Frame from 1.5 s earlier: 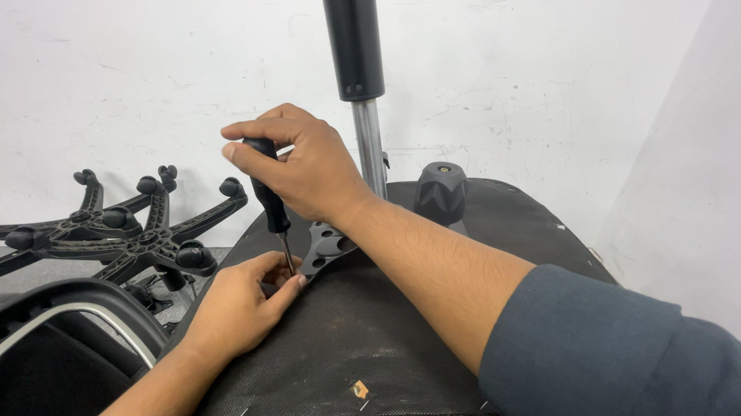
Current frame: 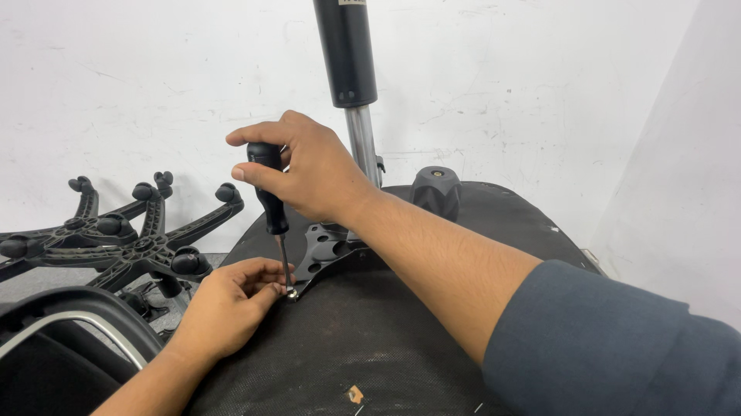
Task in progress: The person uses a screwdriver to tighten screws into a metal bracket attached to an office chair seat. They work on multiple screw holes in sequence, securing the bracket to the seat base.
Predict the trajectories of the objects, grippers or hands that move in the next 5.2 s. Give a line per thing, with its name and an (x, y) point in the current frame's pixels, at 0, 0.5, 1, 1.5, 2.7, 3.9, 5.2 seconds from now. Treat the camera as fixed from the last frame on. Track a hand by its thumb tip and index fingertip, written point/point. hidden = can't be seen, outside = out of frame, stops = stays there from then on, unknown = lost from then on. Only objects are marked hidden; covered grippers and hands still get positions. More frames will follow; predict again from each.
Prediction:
black-handled screwdriver: (273, 213) (260, 215) (263, 216) (264, 214) (266, 212) (265, 213) (222, 214)
small silver screw: (292, 294) (290, 294) (289, 296) (290, 294) (291, 293) (290, 293) (271, 316)
left hand: (280, 284)/(289, 272) (283, 283)/(285, 273) (286, 283)/(284, 274) (288, 282)/(288, 271) (290, 282)/(287, 273) (292, 280)/(288, 272) (104, 362)/(117, 354)
right hand: (235, 173)/(231, 143) (233, 169)/(206, 134) (237, 172)/(222, 143) (239, 162)/(221, 137) (233, 165)/(229, 136) (242, 176)/(223, 133) (219, 184)/(252, 142)

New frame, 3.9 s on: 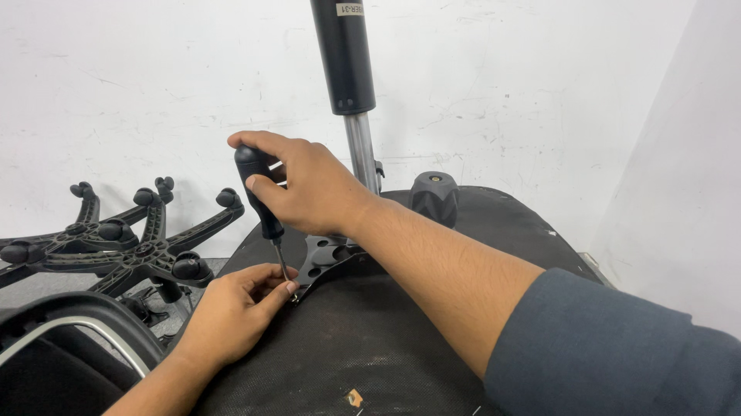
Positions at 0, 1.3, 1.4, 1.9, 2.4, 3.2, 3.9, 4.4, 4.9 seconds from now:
black-handled screwdriver: (269, 218) (226, 219) (220, 228) (208, 259) (215, 264) (232, 258) (253, 245) (296, 231) (298, 199)
small silver screw: (294, 298) (276, 321) stops
small silver screw: hidden hidden hidden hidden hidden hidden (151, 331) (217, 271) (208, 273)
left hand: (295, 285)/(291, 277) (106, 367)/(119, 360) (116, 414)/(116, 412) outside outside outside (136, 328)/(114, 346) (217, 281)/(226, 271) (211, 282)/(220, 277)
right hand: (247, 181)/(228, 139) (224, 189)/(256, 148) (217, 196)/(247, 155) (203, 228)/(232, 183) (210, 235)/(236, 190) (228, 231)/(254, 190) (235, 205)/(258, 179) (298, 173)/(303, 215) (272, 199)/(280, 187)

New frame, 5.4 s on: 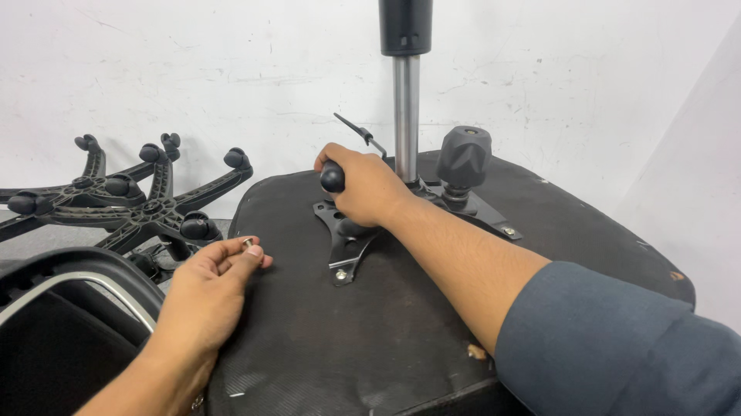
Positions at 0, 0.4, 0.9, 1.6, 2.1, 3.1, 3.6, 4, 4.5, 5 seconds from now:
black-handled screwdriver: (332, 177) (335, 198) (338, 197) (349, 206) (355, 204) (354, 192) (364, 182) (381, 124) (386, 140) (377, 141)
black office chair seat with bracket and gas lift: (423, 275) (409, 265) (415, 260) (401, 262) (393, 263) (388, 265) (398, 264) (391, 259) stops
small silver screw: (249, 243) (294, 260) (252, 192) (233, 201) (236, 216) (226, 236) (272, 222) (307, 214) (309, 232) (315, 239)
left hand: (256, 249)/(263, 248) (304, 260)/(305, 256) (257, 198)/(256, 194) (237, 207)/(230, 199) (231, 216)/(224, 215) (230, 228)/(241, 244) (275, 228)/(267, 220) (309, 218)/(314, 218) (311, 240)/(313, 234) (323, 244)/(320, 242)
right hand: (329, 193)/(321, 174) (357, 213)/(332, 194) (360, 217)/(331, 195) (368, 227)/(336, 211) (361, 224)/(345, 210) (366, 212)/(336, 197) (348, 198)/(342, 176) (366, 103)/(368, 138) (378, 74)/(378, 136) (367, 81)/(367, 123)

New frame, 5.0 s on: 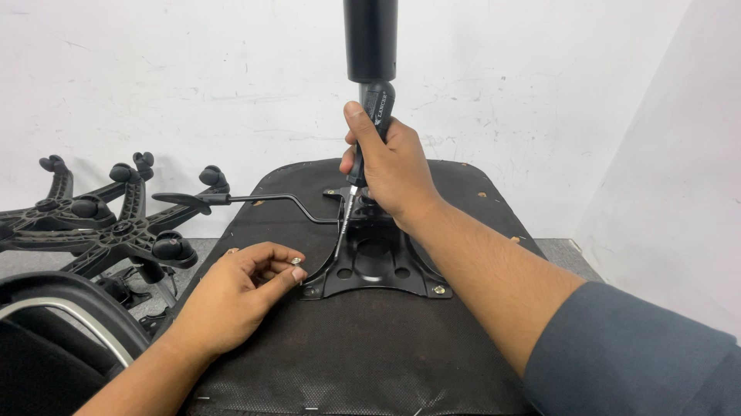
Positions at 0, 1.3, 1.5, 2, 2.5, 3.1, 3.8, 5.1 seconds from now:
black-handled screwdriver: (360, 165) (341, 157) (322, 163) (305, 166) (299, 170) (306, 171) (302, 184) (283, 189)
small silver screw: (296, 263) (307, 276) (309, 276) (312, 276) (312, 275) (310, 278) (310, 288) (310, 293)
left hand: (304, 270)/(302, 267) (314, 282)/(311, 270) stops
right hand: (350, 107)/(349, 147) (343, 96)/(329, 124) (310, 105)/(309, 133) (278, 121)/(288, 138) (267, 127)/(282, 138) (281, 122)/(291, 136) (288, 143)/(273, 81) (246, 142)/(241, 96)

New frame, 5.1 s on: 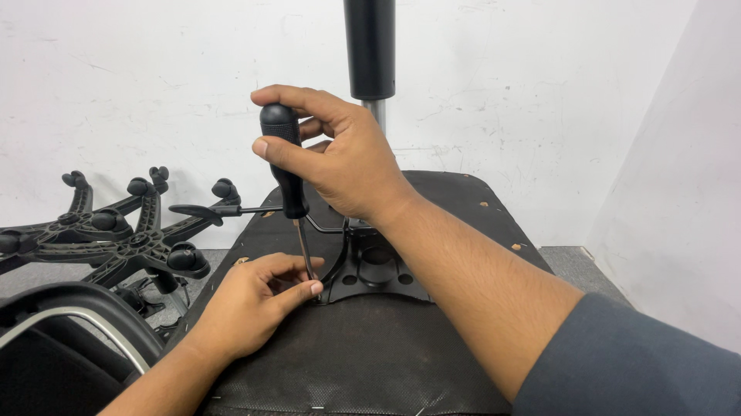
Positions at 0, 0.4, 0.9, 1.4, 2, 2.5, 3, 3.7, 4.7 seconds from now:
left hand: (321, 284)/(314, 279) (317, 286)/(317, 265) (319, 283)/(322, 264) (316, 284)/(327, 266) (322, 283)/(324, 265) (324, 286)/(321, 267) (322, 281)/(327, 260) (326, 289)/(325, 267) (325, 284)/(323, 266)
right hand: (258, 151)/(254, 109) (260, 140)/(253, 104) (265, 132)/(270, 103) (250, 151)/(253, 104) (243, 147)/(238, 113) (271, 147)/(257, 111) (257, 145)/(253, 100) (263, 151)/(252, 102) (265, 156)/(256, 109)

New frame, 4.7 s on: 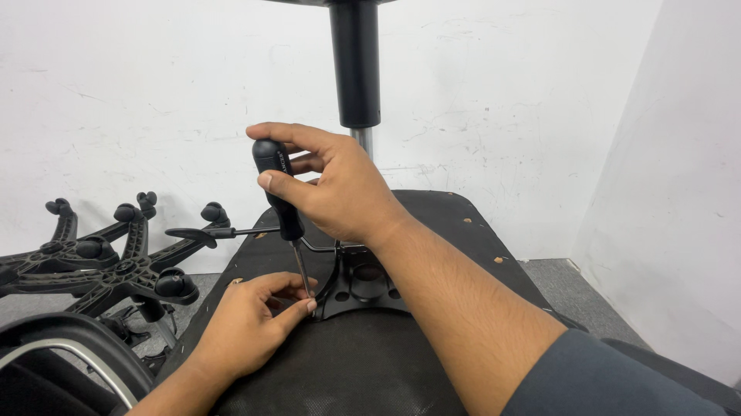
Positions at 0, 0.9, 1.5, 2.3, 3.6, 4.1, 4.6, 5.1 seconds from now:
right hand: (256, 182)/(247, 138) (249, 190)/(249, 150) (240, 181)/(236, 140) (249, 185)/(255, 146) (250, 182)/(238, 147) (261, 178)/(241, 144) (233, 188)/(234, 140) (251, 176)/(236, 134)

